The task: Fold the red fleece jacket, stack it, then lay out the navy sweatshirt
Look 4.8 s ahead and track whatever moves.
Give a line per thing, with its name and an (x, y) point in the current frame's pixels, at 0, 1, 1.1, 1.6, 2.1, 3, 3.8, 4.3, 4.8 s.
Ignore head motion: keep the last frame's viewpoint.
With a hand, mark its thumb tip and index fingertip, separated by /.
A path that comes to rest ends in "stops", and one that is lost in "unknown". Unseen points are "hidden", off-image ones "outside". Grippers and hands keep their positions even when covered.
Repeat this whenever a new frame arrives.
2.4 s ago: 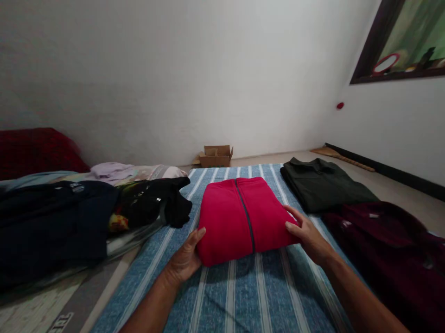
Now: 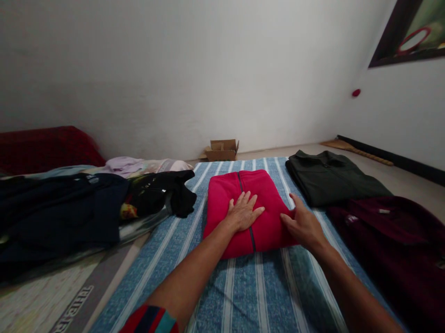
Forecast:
red fleece jacket: (247, 212) (250, 213) (250, 212) (248, 211) (246, 212) (245, 211) (247, 214) (244, 208) (211, 258)
left hand: (264, 208)/(256, 196) (252, 202)/(248, 192) (251, 201)/(247, 192) (238, 226)/(243, 218) (227, 231)/(225, 215) (263, 239)/(250, 216) (212, 260)/(210, 248) (230, 234)/(242, 229) unknown
right hand: (278, 213)/(283, 192) (246, 218)/(254, 205) (246, 217)/(253, 205) (237, 247)/(243, 221) (271, 245)/(266, 231) (240, 211)/(245, 201) (249, 241)/(233, 227) (242, 224)/(230, 209) (219, 290)/(199, 268)

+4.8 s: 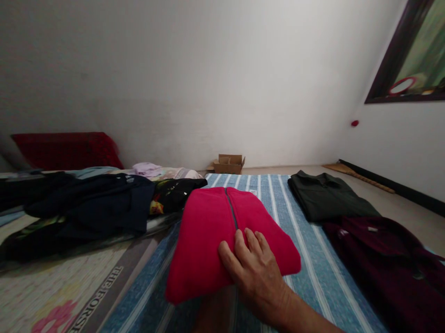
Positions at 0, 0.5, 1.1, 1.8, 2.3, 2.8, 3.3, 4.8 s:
red fleece jacket: (231, 240) (248, 227) (265, 255) (264, 255) (258, 278) (249, 260) (248, 247) (250, 248)
right hand: (234, 265)/(221, 247) (260, 251)/(271, 228) (289, 271)/(286, 267) (292, 233)/(290, 236) unknown

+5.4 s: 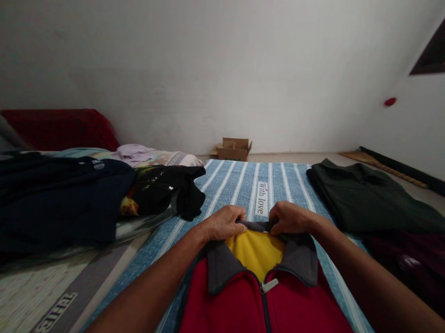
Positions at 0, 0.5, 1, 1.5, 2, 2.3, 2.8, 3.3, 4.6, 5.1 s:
red fleece jacket: (263, 287) (262, 289) (261, 290) (263, 293) (263, 296) (263, 300) stops
left hand: (243, 230)/(241, 228) (245, 234)/(242, 235) (243, 236)/(243, 236) (253, 238)/(249, 235) (252, 237)/(249, 235) (256, 236)/(249, 235) (255, 236)/(257, 230) (258, 229)/(262, 223) (258, 216)/(265, 208) (259, 221)/(264, 214)
right hand: (275, 232)/(275, 232) (277, 235)/(276, 235) (269, 238)/(268, 233) (263, 238)/(261, 235) (261, 235)/(256, 232) (262, 234)/(256, 231) (264, 227)/(258, 225) (261, 232)/(261, 227) (267, 231)/(255, 214) (270, 229)/(261, 226)

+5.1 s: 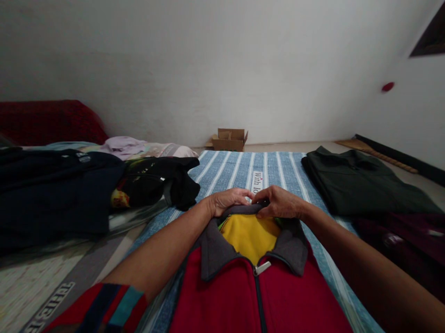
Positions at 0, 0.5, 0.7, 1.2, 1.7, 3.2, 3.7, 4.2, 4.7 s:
left hand: (251, 209)/(257, 202) (251, 216)/(249, 215) (246, 220)/(242, 219) (246, 220)/(235, 220) (246, 224)/(235, 220) (259, 221)/(260, 222) (272, 221)/(260, 223) (278, 215)/(261, 217) (279, 212)/(263, 211)
right hand: (263, 216)/(254, 213) (260, 214)/(258, 216) (260, 216)/(257, 217) (257, 220)/(260, 216) (265, 220)/(264, 221) (266, 215)/(268, 209) (281, 212)/(280, 214) (291, 218)/(282, 204) (292, 227)/(283, 223)

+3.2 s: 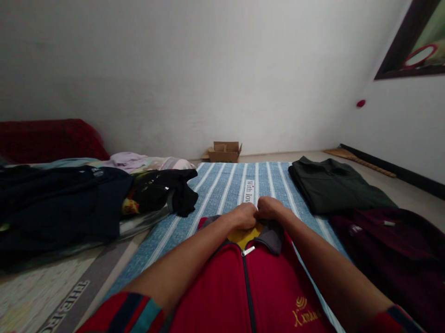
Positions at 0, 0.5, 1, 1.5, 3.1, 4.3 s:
red fleece jacket: (248, 279) (248, 279) (247, 278) (248, 278) (250, 288) (247, 283)
left hand: (251, 222)/(252, 223) (262, 222)/(252, 225) (267, 216)/(253, 220) (267, 214)/(255, 215) (249, 207)/(247, 206) (217, 225)/(223, 221)
right hand: (257, 218)/(259, 212) (269, 213)/(269, 216) (277, 218)/(270, 206) (276, 225)/(270, 222) (266, 243)/(258, 243) (225, 250)/(224, 251)

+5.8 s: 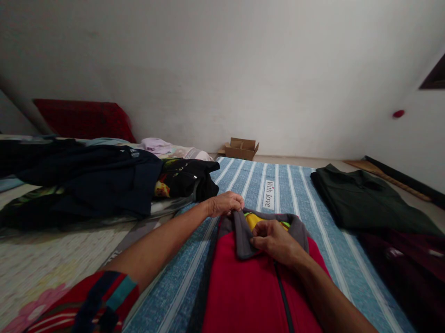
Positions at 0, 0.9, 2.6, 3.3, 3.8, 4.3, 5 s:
red fleece jacket: (268, 277) (271, 288) (277, 324) (276, 317) stops
right hand: (255, 245)/(255, 244) (251, 239)/(253, 233) (285, 255)/(279, 249) (287, 252)/(282, 249) (286, 252)/(281, 249) (287, 257)/(280, 251) (288, 266)/(280, 256)

